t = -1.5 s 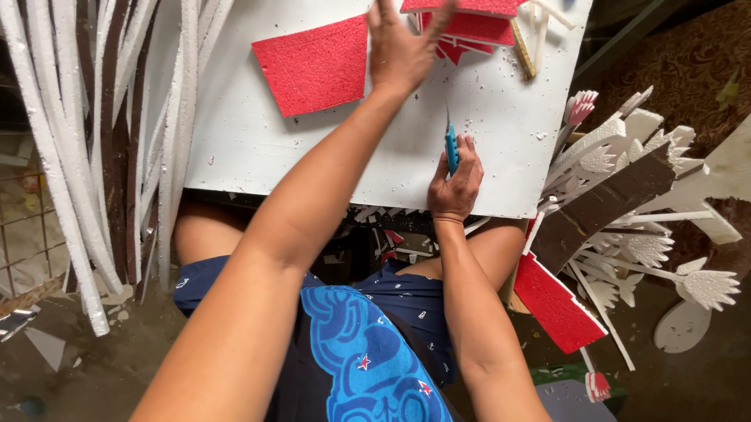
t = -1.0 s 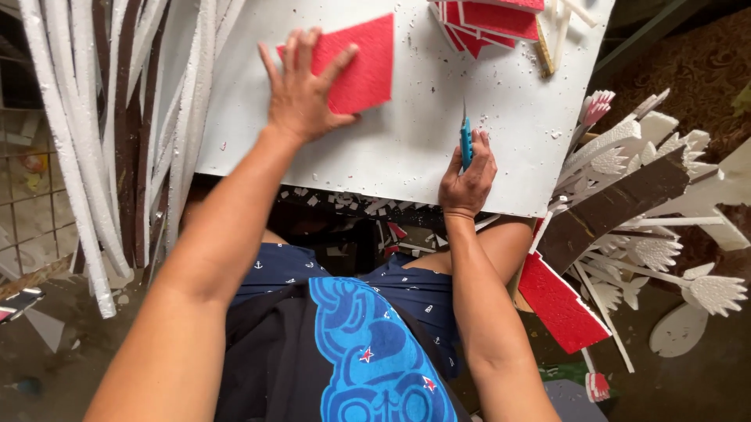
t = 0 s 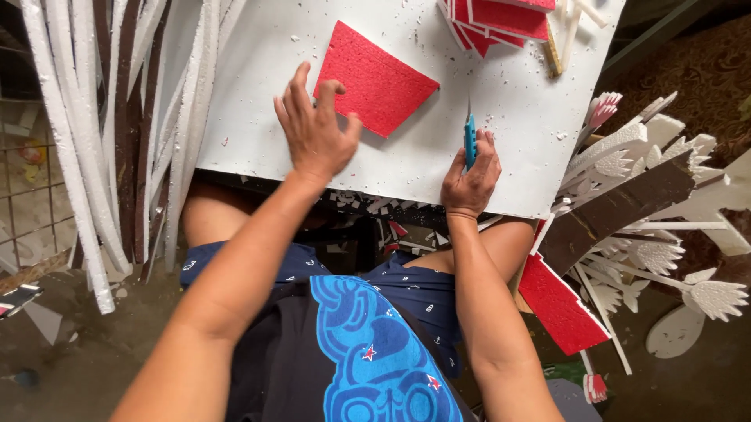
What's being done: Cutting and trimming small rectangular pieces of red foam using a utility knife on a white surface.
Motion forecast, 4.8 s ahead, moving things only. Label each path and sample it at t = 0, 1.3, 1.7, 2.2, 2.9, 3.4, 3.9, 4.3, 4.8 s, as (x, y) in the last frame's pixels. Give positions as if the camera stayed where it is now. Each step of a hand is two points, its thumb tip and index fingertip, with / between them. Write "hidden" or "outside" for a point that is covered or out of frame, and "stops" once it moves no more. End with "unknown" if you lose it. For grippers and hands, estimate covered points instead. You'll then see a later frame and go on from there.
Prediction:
red foam sheet: (373, 79) (374, 101) (373, 96) (371, 93) stops
teal utility knife: (471, 135) (475, 132) (418, 109) (405, 99) (403, 95) (402, 107) (401, 121) (401, 130) (400, 140)
left hand: (349, 112)/(339, 92) (377, 142)/(385, 100) (377, 141)/(382, 93) (377, 139)/(381, 91) stops
right hand: (466, 150)/(474, 139) (468, 150)/(479, 132) (408, 135)/(433, 101) (400, 124)/(417, 88) (398, 121)/(416, 82) (398, 134)/(414, 95) (396, 148)/(412, 109) (398, 159)/(412, 117) (397, 167)/(411, 127)

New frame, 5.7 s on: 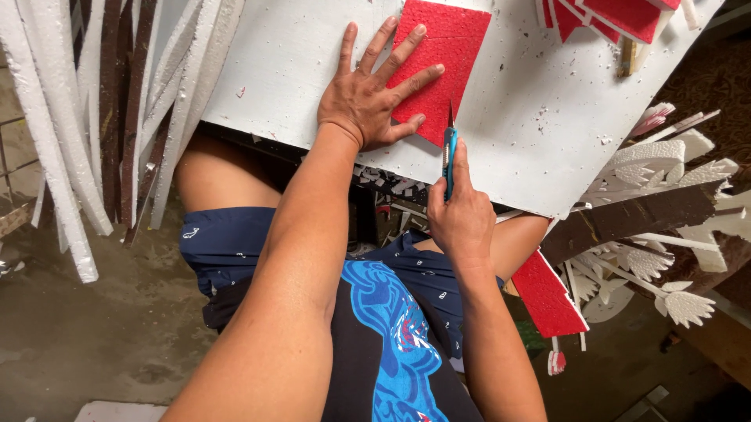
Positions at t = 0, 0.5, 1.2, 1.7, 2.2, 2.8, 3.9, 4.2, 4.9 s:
teal utility knife: (449, 151) (448, 165) (447, 177) (449, 205) (485, 80) (474, 67) (472, 77) (463, 101) (452, 149)
right hand: (444, 184)/(463, 139) (443, 198)/(460, 153) (440, 211)/(458, 165) (448, 234)/(457, 190) (468, 109)/(502, 68) (463, 97)/(488, 54) (463, 109)/(485, 62) (454, 132)/(476, 84) (448, 181)/(464, 134)

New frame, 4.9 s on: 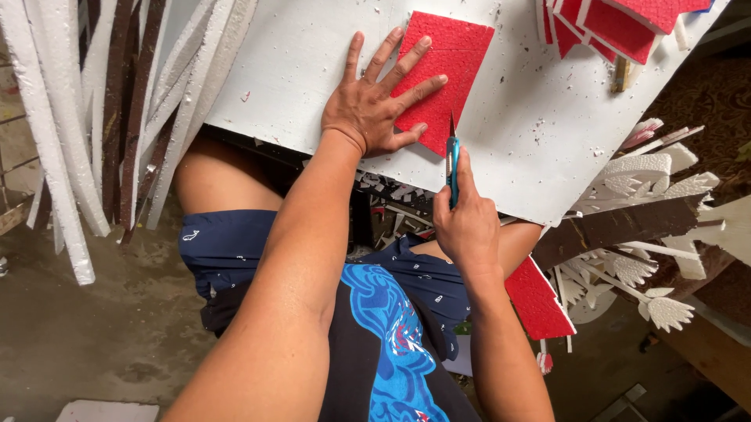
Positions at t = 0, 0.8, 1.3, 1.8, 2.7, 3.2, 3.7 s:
teal utility knife: (453, 159) (451, 220) (478, 86) (476, 83) (462, 108) (449, 155) (441, 199)
right hand: (448, 191)/(464, 145) (453, 250)/(459, 204) (465, 115)/(495, 76) (465, 112)/(490, 71) (448, 138)/(477, 96) (441, 186)/(461, 142) (435, 228)/(453, 186)

